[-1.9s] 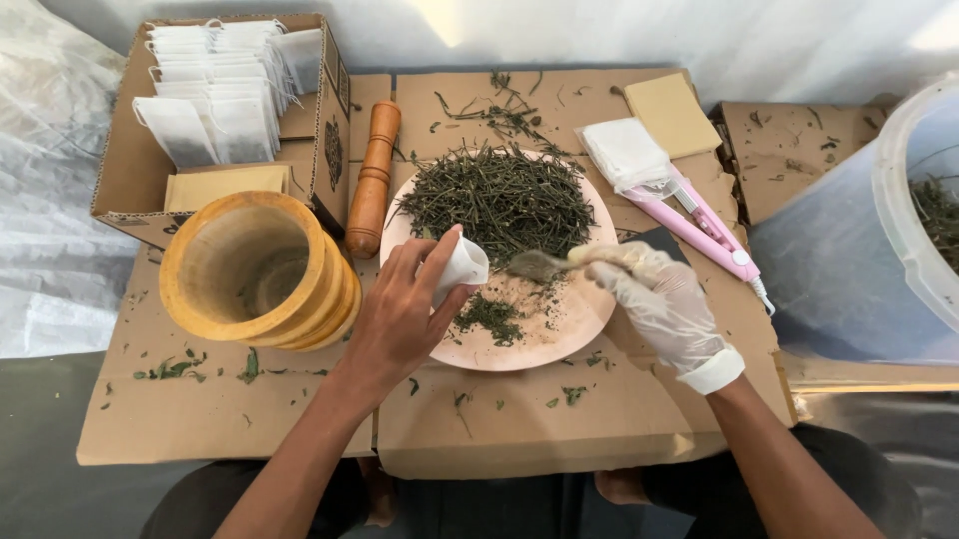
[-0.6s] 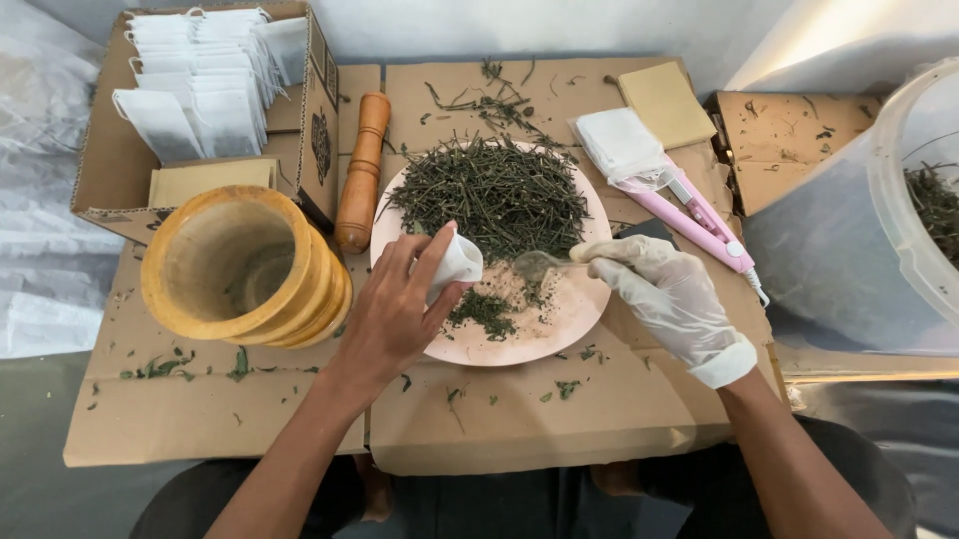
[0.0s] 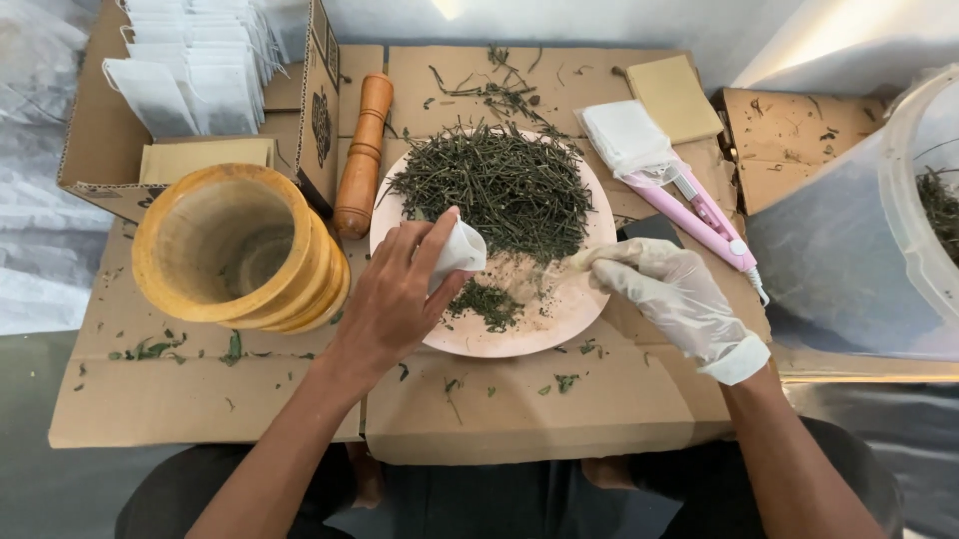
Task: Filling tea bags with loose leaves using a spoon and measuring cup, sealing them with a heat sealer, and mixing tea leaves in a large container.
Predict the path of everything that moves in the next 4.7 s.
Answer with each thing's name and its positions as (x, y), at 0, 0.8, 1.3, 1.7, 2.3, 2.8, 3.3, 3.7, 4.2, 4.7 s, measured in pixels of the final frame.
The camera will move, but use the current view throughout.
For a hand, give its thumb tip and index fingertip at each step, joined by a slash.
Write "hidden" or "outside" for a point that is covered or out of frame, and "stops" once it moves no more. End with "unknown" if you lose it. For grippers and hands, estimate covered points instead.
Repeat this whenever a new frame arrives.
white drawstring tea bag: (462, 250) (449, 255) (441, 250) (441, 245) (437, 240) (437, 241) (439, 241) (438, 240) (446, 256) (461, 275)
metal spoon: (560, 269) (518, 261) (500, 297) (493, 296) (511, 273) (508, 293) (510, 278) (502, 267) (536, 267) (572, 275)
left hand: (466, 271)/(455, 216) (457, 278)/(446, 222) (448, 272)/(437, 217) (450, 267)/(438, 211) (445, 262)/(429, 206) (448, 263)/(432, 206) (447, 261)/(433, 205) (447, 262)/(431, 206) (455, 279)/(444, 224) (462, 294)/(460, 249)
right hand: (593, 264)/(585, 255) (539, 268)/(525, 252) (530, 318)/(511, 293) (522, 315)/(509, 294) (538, 289)/(532, 265) (548, 304)/(536, 285) (534, 295)/(527, 277) (519, 290)/(512, 268) (558, 272)/(553, 257) (618, 262)/(607, 261)

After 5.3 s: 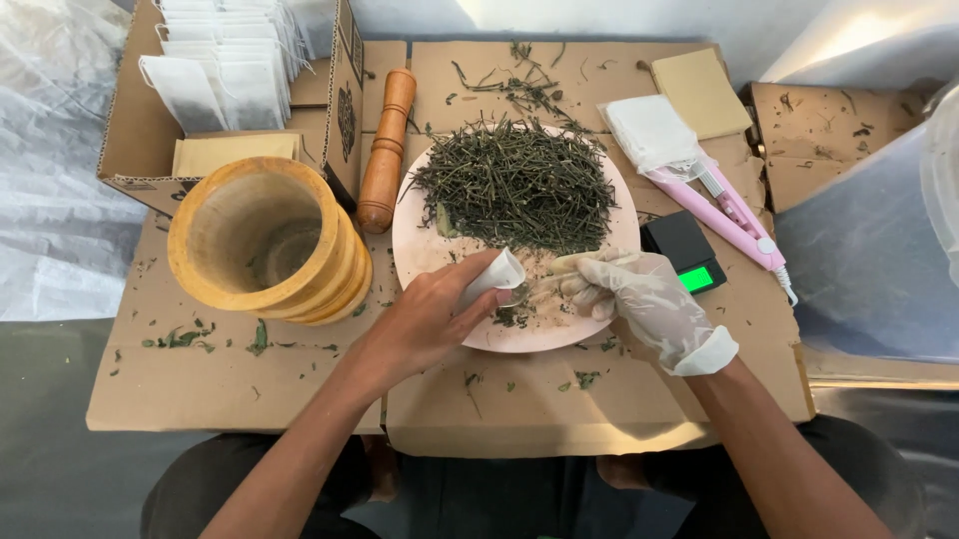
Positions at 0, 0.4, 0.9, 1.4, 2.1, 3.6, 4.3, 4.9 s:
white drawstring tea bag: (499, 275) (480, 261) (497, 270) (476, 243) (469, 244) (498, 274) (496, 275) (513, 284)
metal spoon: (544, 281) (572, 257) (538, 271) (564, 262) (540, 266) (576, 271) (583, 267) (558, 288)
left hand: (504, 298)/(505, 257) (477, 281)/(481, 233) (503, 294)/(502, 240) (483, 266)/(472, 218) (475, 267)/(465, 217) (497, 294)/(498, 254) (492, 296)/(495, 259) (511, 301)/(515, 266)
right hand: (565, 260)/(558, 272) (627, 237)/(613, 239) (558, 285)/(545, 261) (593, 250)/(580, 250) (566, 253)/(553, 250) (613, 254)/(604, 259) (616, 247)/(615, 257) (582, 263)/(577, 272)

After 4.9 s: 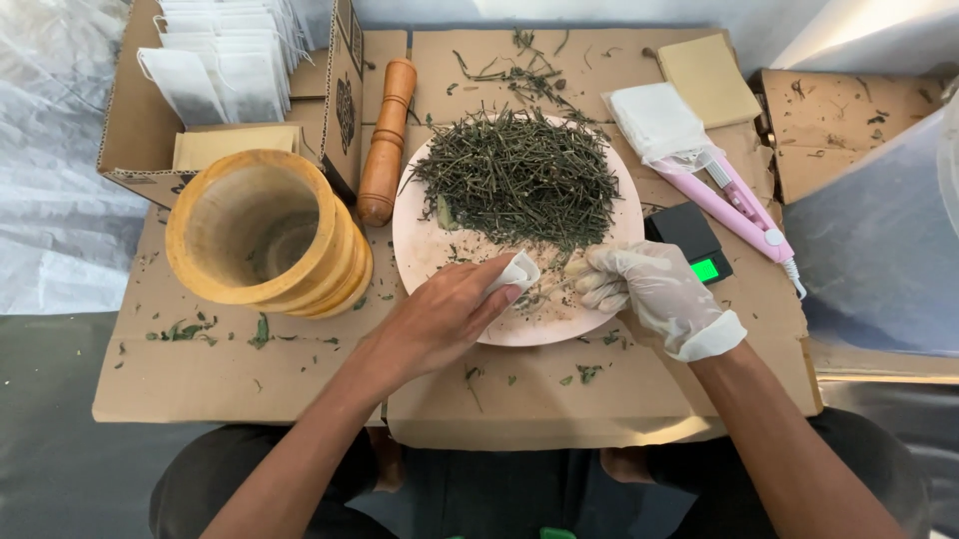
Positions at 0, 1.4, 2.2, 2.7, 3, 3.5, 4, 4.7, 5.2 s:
white drawstring tea bag: (515, 274) (492, 254) (491, 255) (496, 262) (495, 259) (466, 241) (451, 259) (458, 257) (474, 259)
metal spoon: (562, 279) (575, 240) (546, 229) (526, 247) (521, 258) (536, 272) (568, 263) (552, 290) (583, 258)
left hand: (513, 292)/(518, 256) (492, 275)/(493, 235) (509, 278)/(500, 213) (519, 288)/(500, 216) (504, 277)/(499, 217) (487, 256)/(470, 214) (470, 280)/(455, 233) (474, 280)/(464, 232) (487, 285)/(483, 233)
right hand: (586, 253)/(581, 263) (634, 210)/(613, 221) (598, 192)/(568, 204) (558, 232)/(533, 228) (558, 277)/(526, 247) (567, 263)/(559, 261) (599, 259)/(589, 262) (582, 307)/(571, 282) (609, 249)/(603, 248)

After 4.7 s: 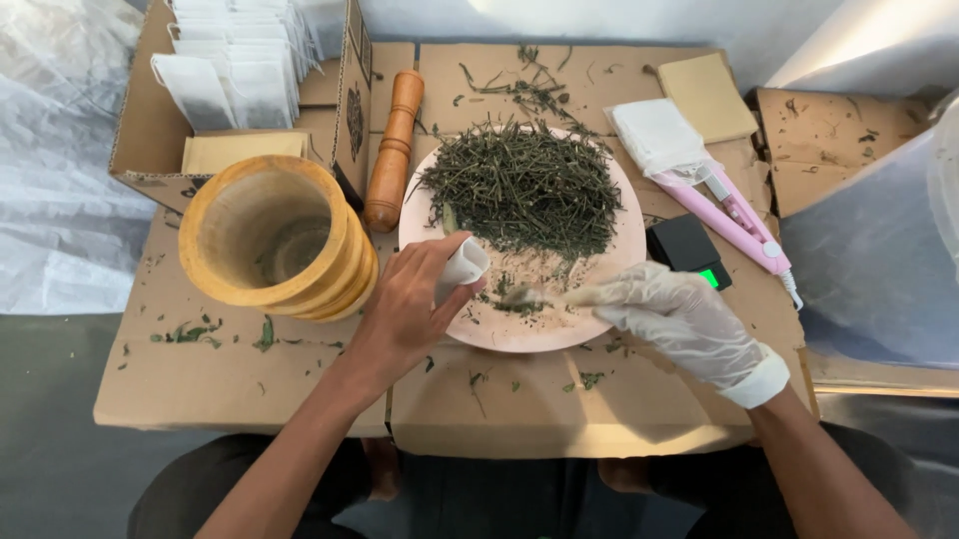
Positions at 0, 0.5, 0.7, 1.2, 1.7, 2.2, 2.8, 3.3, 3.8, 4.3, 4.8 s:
white drawstring tea bag: (463, 265) (479, 267) (480, 272) (496, 273) (481, 255) (501, 269) (477, 242) (474, 245) (475, 243) (455, 228) (445, 223)
metal spoon: (556, 298) (585, 267) (574, 280) (548, 292) (564, 269) (555, 261) (533, 302) (539, 281) (547, 275) (552, 268) (539, 235)
left hand: (479, 287)/(470, 240) (492, 292)/(489, 242) (492, 292)/(490, 246) (501, 291)/(498, 248) (494, 276)/(483, 225) (510, 291)/(505, 245) (492, 264)/(476, 218) (484, 267)/(474, 223) (486, 263)/(475, 220) (471, 247)/(448, 211) (462, 237)/(439, 211)
right hand: (585, 315)/(575, 291) (611, 259)/(604, 259) (595, 263)/(595, 276) (573, 268)/(563, 273) (609, 241)/(597, 249) (596, 261)/(580, 252) (564, 290)/(554, 295) (577, 273)/(564, 266) (586, 271)/(575, 266) (577, 270)/(573, 257) (556, 251)/(556, 232)

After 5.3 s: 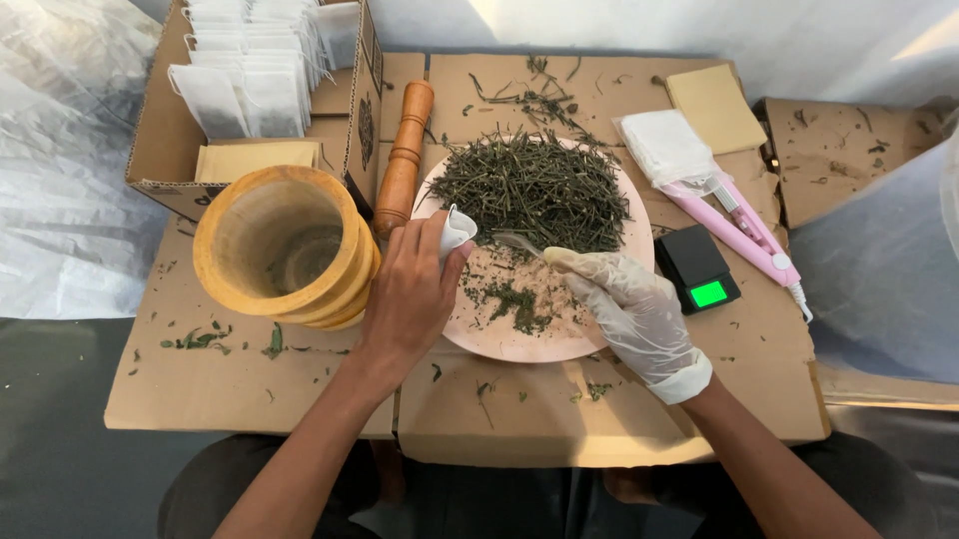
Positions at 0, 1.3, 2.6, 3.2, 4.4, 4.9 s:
white drawstring tea bag: (457, 231) (502, 271) (504, 270) (498, 274) (506, 272) (488, 265)
metal spoon: (536, 252) (555, 292) (555, 287) (554, 289) (555, 272) (562, 274)
left hand: (470, 245)/(447, 217) (515, 276)/(503, 258) (513, 270)/(510, 260) (502, 275)/(498, 266) (518, 292)/(504, 252) (507, 275)/(488, 253)
right hand: (564, 273)/(562, 248) (595, 259)/(588, 282) (584, 253)/(574, 279) (584, 251)/(573, 283) (591, 311)/(577, 287) (590, 266)/(582, 264)

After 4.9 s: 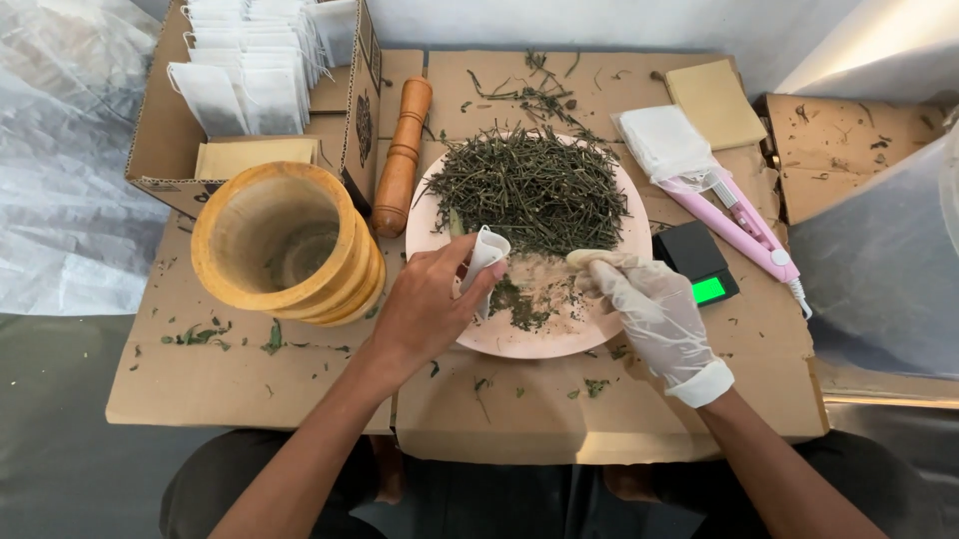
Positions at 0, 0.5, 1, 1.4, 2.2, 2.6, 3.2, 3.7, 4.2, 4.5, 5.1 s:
white drawstring tea bag: (485, 260) (483, 264) (483, 261) (477, 257) (479, 252) (485, 259) (559, 280) (571, 278) (576, 278) (573, 268) (568, 256)
metal spoon: (559, 269) (536, 280) (537, 283) (568, 261) (572, 271) (558, 285) hidden hidden hidden hidden hidden
left hand: (503, 270)/(485, 249) (496, 264)/(484, 256) (489, 263)/(482, 259) (496, 273)/(478, 231) (503, 271)/(475, 240) (511, 263)/(484, 256) (539, 280)/(535, 272) (549, 296)/(547, 285) (560, 302)/(551, 285) (554, 287)/(543, 284) (552, 293)/(543, 291)
right hand: (587, 262)/(579, 260) (564, 274)/(560, 280) (547, 277)/(553, 291) (606, 246)/(598, 250) (588, 272)/(580, 256) (574, 311)/(579, 266) (529, 301)/(533, 283) (522, 312)/(526, 283) (525, 303)/(533, 274) (546, 308)/(549, 286) (550, 300)/(552, 282)

